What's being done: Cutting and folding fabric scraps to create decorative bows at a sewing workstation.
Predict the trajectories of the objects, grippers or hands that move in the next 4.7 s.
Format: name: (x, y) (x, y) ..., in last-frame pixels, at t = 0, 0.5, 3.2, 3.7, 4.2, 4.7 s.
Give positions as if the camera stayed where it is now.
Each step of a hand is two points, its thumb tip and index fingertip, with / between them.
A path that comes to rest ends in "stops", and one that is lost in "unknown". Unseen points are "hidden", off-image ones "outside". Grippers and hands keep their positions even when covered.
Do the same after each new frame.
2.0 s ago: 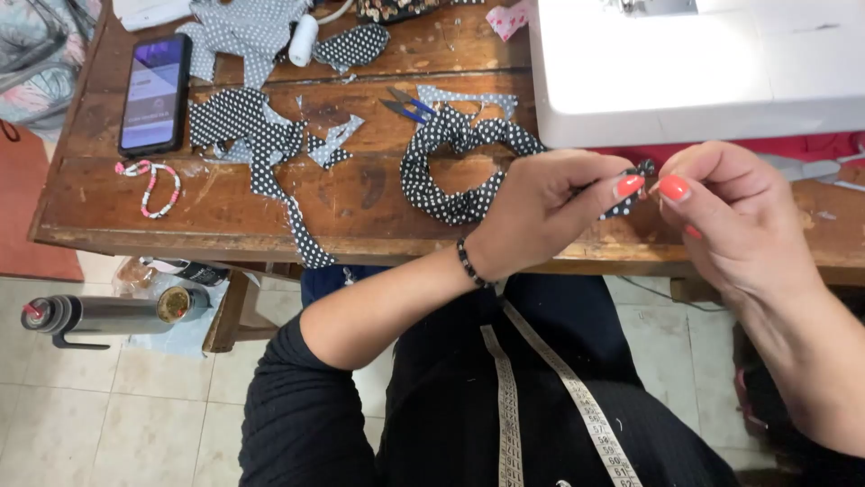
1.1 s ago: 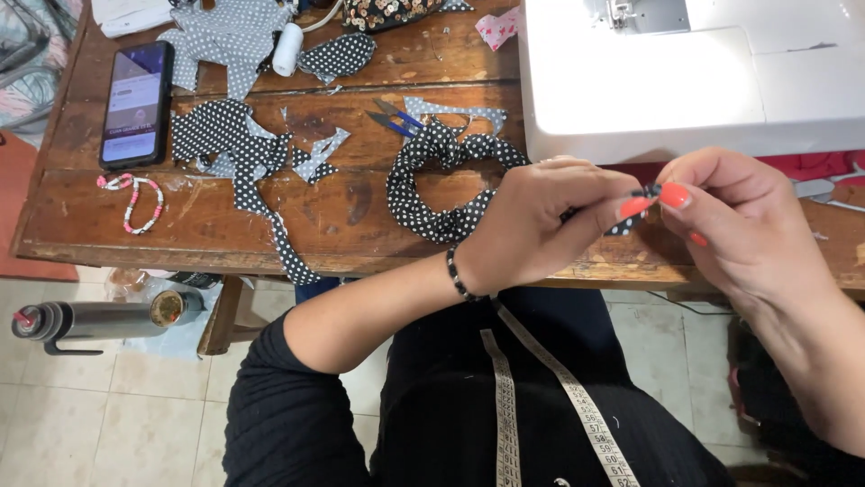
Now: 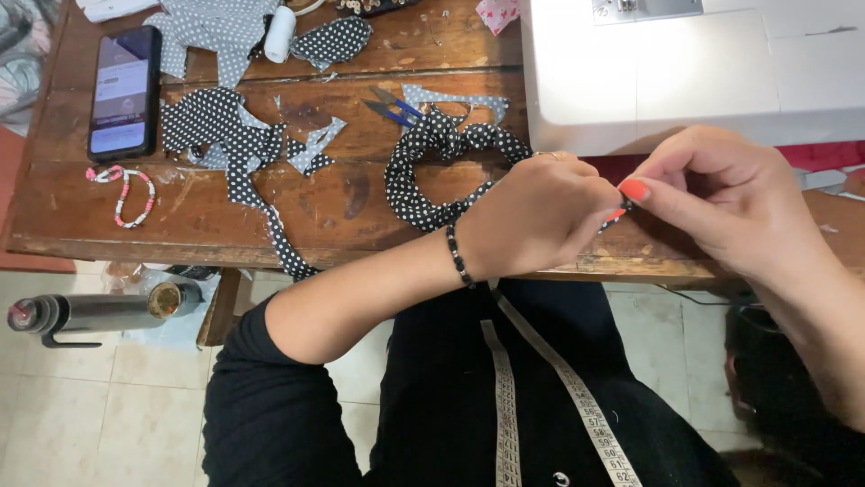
black polka-dot fabric bow piece: (618, 211) (619, 211) (530, 324) (528, 325) (529, 325) (538, 314)
large metal scissors: (822, 179) (822, 179) (767, 266) (610, 340) (659, 318) (675, 273)
left hand: (609, 203)/(571, 231) (627, 192)/(580, 236) (527, 322)/(548, 310) (521, 317)/(536, 307) (525, 319)/(541, 305) (547, 329)/(542, 305)
right hand: (631, 185)/(644, 197) (656, 159)/(657, 182) (809, 451)/(714, 352) (653, 442)/(646, 399) (704, 434)/(622, 365) (567, 312)/(608, 306)

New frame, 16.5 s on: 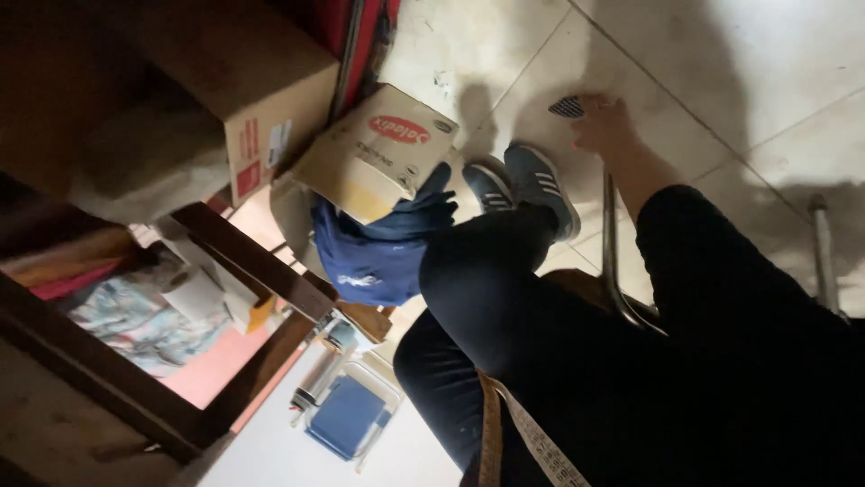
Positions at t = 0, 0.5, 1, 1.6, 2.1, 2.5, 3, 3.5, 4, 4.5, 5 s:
black polka-dot fabric bow piece: (566, 107) (552, 94) (329, 306) outside outside outside outside outside outside outside outside
right hand: (577, 141)/(575, 121) (557, 131)/(558, 89) (402, 374)/(359, 317) outside outside outside outside outside outside outside outside

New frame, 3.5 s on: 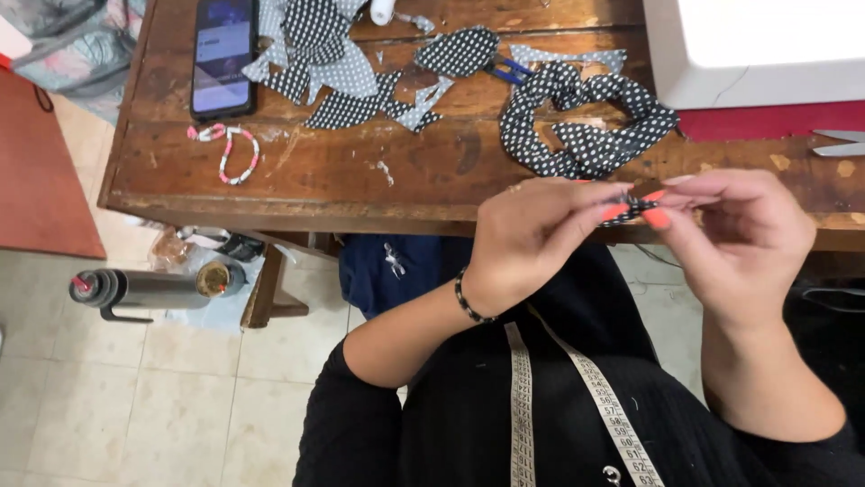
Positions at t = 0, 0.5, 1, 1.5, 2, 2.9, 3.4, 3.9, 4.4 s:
black polka-dot fabric bow piece: (627, 210) (613, 225) (633, 214) (628, 236) (624, 243) (632, 243) (680, 234) (655, 234) (665, 235)
left hand: (603, 206)/(623, 189) (608, 216)/(616, 201) (621, 197)/(635, 185) (623, 217)/(640, 208) (626, 224)/(635, 216) (617, 212)/(626, 202) (621, 232)/(624, 218) (629, 250)/(641, 238) (642, 247)/(648, 226)
right hand: (649, 212)/(686, 182) (642, 209)/(680, 193) (658, 198)/(672, 184) (654, 218)/(659, 211) (641, 220)/(662, 215) (671, 233)/(698, 190) (636, 222)/(647, 209) (659, 246)/(643, 224) (674, 229)/(638, 212)

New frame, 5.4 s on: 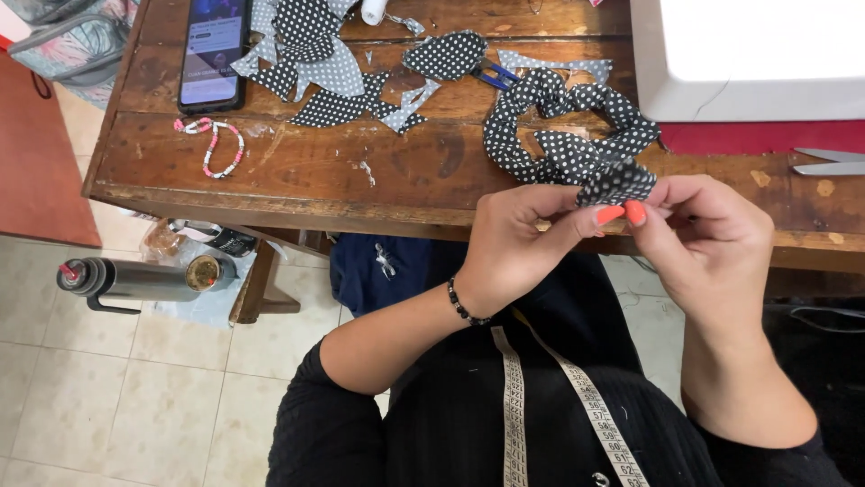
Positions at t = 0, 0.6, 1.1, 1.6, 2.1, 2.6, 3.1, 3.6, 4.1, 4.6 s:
black polka-dot fabric bow piece: (618, 185) (623, 165) (620, 173) (616, 170) (615, 152) (657, 240) (667, 233) (656, 278) (652, 234) (678, 197)
left hand: (604, 210)/(598, 233) (599, 214)/(598, 225) (595, 213)/(596, 238) (586, 205)/(578, 226) (585, 196)/(566, 228) (598, 256)/(570, 278) (603, 262)/(612, 262) (583, 285)/(585, 288) (598, 238)/(605, 231) (619, 222)/(617, 206)
right hand: (631, 205)/(643, 206) (623, 208)/(635, 206) (618, 206)/(634, 215) (630, 226)/(612, 209) (593, 262)/(606, 205) (611, 279)/(610, 237) (614, 263)/(619, 244) (601, 294)/(608, 279) (633, 232)/(629, 218) (664, 225)/(655, 188)

